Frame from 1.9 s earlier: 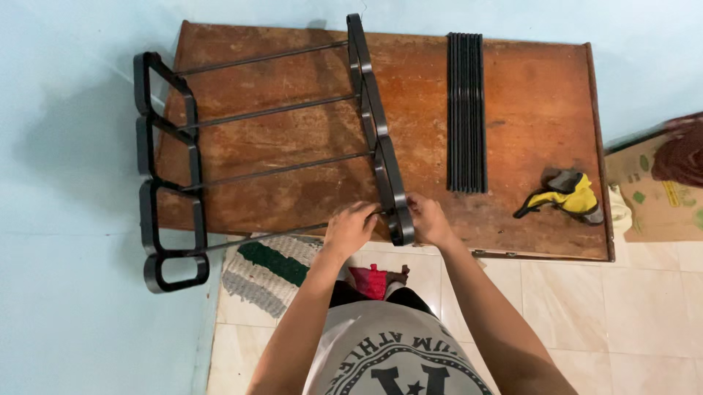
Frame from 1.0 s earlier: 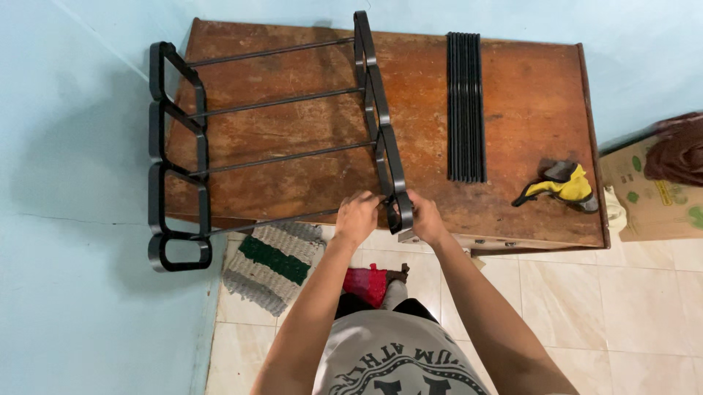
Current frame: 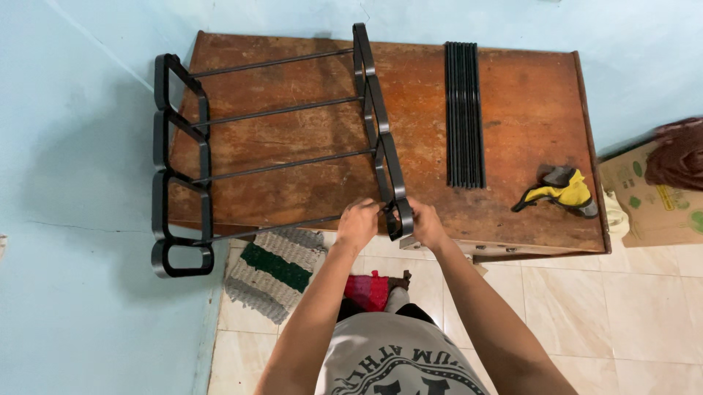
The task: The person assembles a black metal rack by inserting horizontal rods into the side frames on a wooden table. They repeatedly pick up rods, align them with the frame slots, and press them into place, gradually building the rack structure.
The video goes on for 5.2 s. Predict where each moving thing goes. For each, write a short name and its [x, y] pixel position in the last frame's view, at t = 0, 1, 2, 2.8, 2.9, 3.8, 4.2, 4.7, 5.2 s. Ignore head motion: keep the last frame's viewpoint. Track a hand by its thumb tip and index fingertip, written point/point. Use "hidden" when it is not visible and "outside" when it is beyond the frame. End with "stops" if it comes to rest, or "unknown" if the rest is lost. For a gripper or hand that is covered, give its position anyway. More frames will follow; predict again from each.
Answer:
black metal rack: [286, 151] [289, 148] [273, 150] [277, 144] [280, 141] [281, 151] [277, 148] [285, 137] [272, 129]
left hand: [374, 213]/[383, 204] [366, 214]/[372, 206] [324, 219]/[328, 207] [277, 182]/[273, 164] [273, 174]/[271, 157] [256, 128]/[254, 115] [245, 116]/[247, 115] [248, 81]/[249, 74] [244, 74]/[245, 69]
right hand: [397, 216]/[395, 209] [398, 214]/[394, 208] [398, 192]/[403, 174] [300, 173]/[296, 151] [298, 164]/[292, 146] [290, 117]/[286, 107] [277, 104]/[289, 108] [286, 74]/[280, 66] [271, 73]/[270, 65]

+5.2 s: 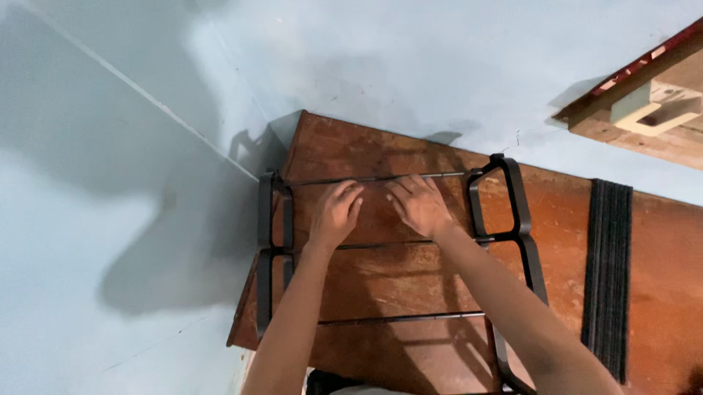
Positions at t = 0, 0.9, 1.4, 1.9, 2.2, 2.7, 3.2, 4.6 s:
black metal rack: [390, 280] [403, 298] stops
thin black metal rod: hidden hidden hidden hidden hidden hidden [690, 309] outside
left hand: [360, 196]/[360, 187] [381, 313]/[381, 307] outside outside outside outside outside outside
right hand: [392, 197]/[389, 184] [412, 311]/[405, 301] [418, 379]/[412, 363] outside outside outside [671, 388]/[666, 370] outside

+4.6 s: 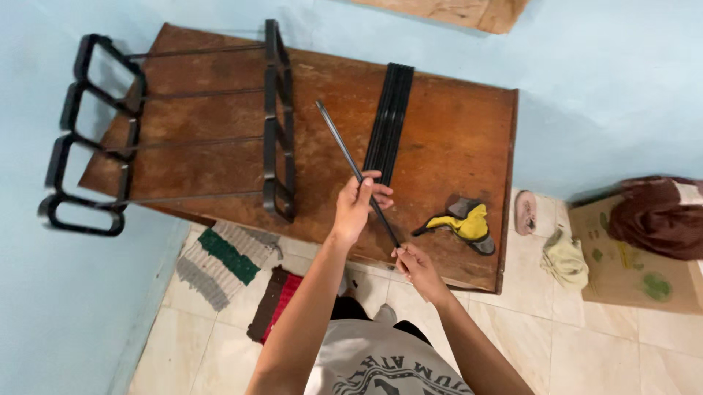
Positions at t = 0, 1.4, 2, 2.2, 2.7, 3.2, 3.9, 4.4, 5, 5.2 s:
black metal rack: [181, 132] [181, 132] [181, 132] [181, 132] [181, 132] [184, 102] [197, 91] stops
thin black metal rod: [360, 178] [186, 235] [201, 100] [200, 64] [194, 21] [190, 16] [190, 21] [191, 27] [197, 28] [203, 29]
left hand: [369, 180]/[378, 174] [118, 235]/[125, 228] [135, 117]/[139, 113] [147, 88]/[150, 85] [139, 41]/[141, 39] [94, 26]/[98, 20] [110, 30]/[116, 32] stops
right hand: [402, 251]/[396, 259] [156, 234]/[169, 223] [161, 114]/[168, 109] [148, 83]/[149, 78] [145, 35]/[147, 28] [152, 33]/[148, 26] [152, 38]/[150, 32] [147, 42]/[151, 39] [156, 46]/[154, 41] [161, 50]/[162, 44]

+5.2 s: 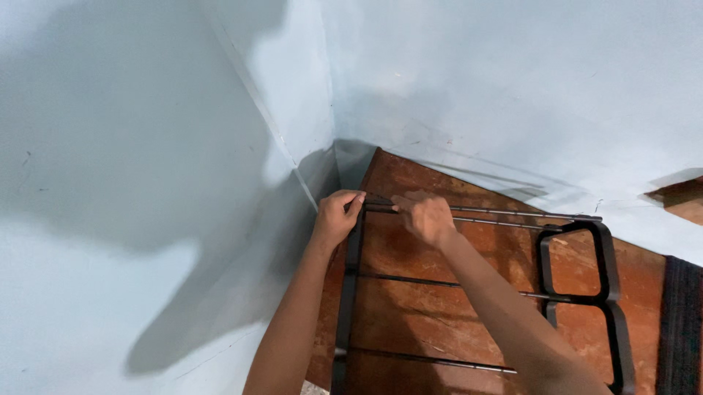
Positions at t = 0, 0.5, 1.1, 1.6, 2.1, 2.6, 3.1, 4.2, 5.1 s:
black metal rack: [467, 302] [467, 318] [463, 325] [441, 306] [441, 292] [441, 288] [445, 293] stops
thin black metal rod: [481, 210] [485, 217] [481, 213] [473, 204] [468, 200] [470, 201] [463, 202] [465, 202] [467, 207]
left hand: [362, 196]/[362, 192] [368, 200]/[369, 196] [489, 224]/[491, 216] [546, 209]/[561, 201] [535, 211]/[550, 203] [548, 209]/[559, 199] [557, 211]/[563, 205] [573, 211]/[569, 206] [578, 222]/[568, 229]
right hand: [405, 213]/[400, 199] [405, 219]/[402, 199] [590, 235]/[591, 216] [590, 226]/[594, 210] [595, 222]/[595, 208] [594, 222]/[587, 213] [601, 222]/[599, 209] [599, 223]/[596, 209] [590, 231]/[587, 206]

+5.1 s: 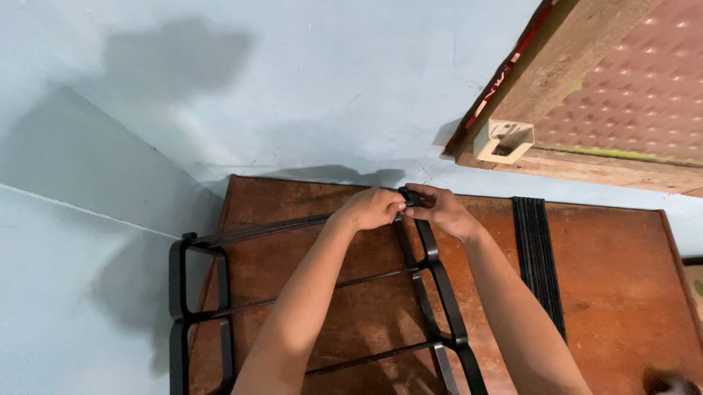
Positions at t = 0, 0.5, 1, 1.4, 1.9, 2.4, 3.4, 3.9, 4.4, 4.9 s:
thin black metal rod: [297, 221] [298, 218] [294, 215] [294, 217] [294, 219] [290, 224] [288, 224] [286, 226] stops
left hand: [399, 206]/[398, 213] [390, 204]/[404, 192] [378, 197]/[396, 186] [378, 200]/[388, 195] [380, 201]/[386, 197] [382, 206]/[388, 199] [380, 204]/[381, 202] [377, 205]/[381, 205] [381, 207]/[376, 211] [373, 212]/[376, 214]
right hand: [405, 213]/[409, 187] [407, 212]/[408, 188] [410, 212]/[407, 189] [409, 211]/[405, 190] [408, 206]/[410, 188] [400, 201]/[409, 191] [397, 199]/[405, 195] [397, 200]/[398, 194] stops

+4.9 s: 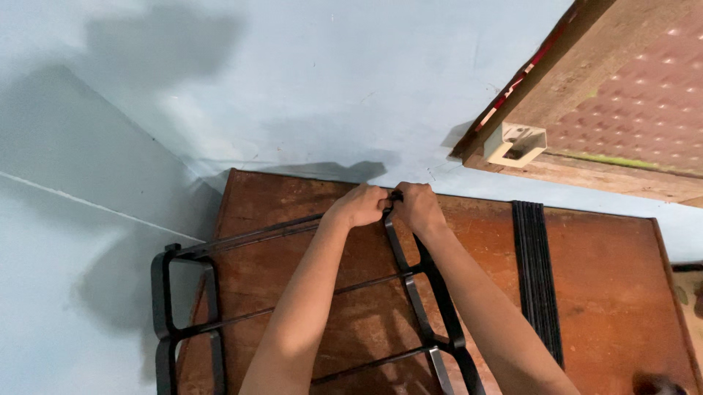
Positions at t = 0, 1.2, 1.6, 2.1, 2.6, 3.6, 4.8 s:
thin black metal rod: [282, 225] [294, 224] [295, 225] [293, 224] [291, 224] [302, 220] [316, 221]
left hand: [375, 210]/[377, 212] [405, 207]/[398, 210] [404, 209]/[397, 211] [402, 208]/[395, 214] [400, 207]/[392, 214] [380, 214]/[377, 203] [193, 234]/[192, 218]
right hand: [396, 199]/[398, 195] [412, 216]/[409, 194] [411, 216]/[409, 199] [411, 214]/[408, 198] [413, 218]/[409, 197] [428, 206]/[418, 190] [318, 225]/[314, 207]

